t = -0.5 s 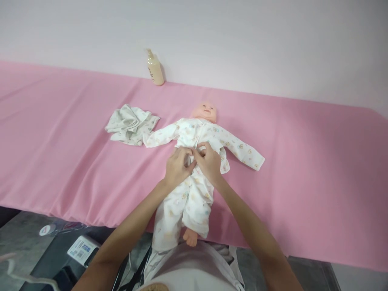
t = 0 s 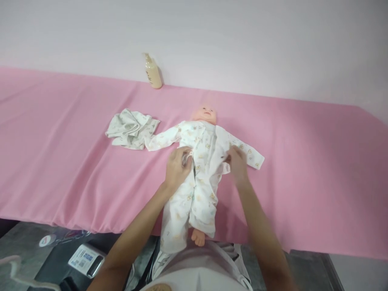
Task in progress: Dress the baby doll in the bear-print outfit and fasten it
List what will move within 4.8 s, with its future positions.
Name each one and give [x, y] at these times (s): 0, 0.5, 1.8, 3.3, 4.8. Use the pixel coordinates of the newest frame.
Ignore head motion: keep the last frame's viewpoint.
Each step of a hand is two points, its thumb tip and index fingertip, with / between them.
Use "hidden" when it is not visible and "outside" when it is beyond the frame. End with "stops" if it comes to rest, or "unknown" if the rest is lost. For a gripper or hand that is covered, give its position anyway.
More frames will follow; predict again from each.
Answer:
white printed baby pants: [190, 198] [190, 198] [189, 211] [198, 213] [194, 290]
left hand: [190, 157]/[190, 151] [181, 144]/[180, 135] [194, 178]/[187, 175] [182, 245]/[187, 191] [183, 257]/[196, 256]
right hand: [228, 152]/[231, 156] [224, 146]/[226, 140] [203, 176]/[206, 175] [194, 256]/[207, 194] [206, 279]/[195, 256]

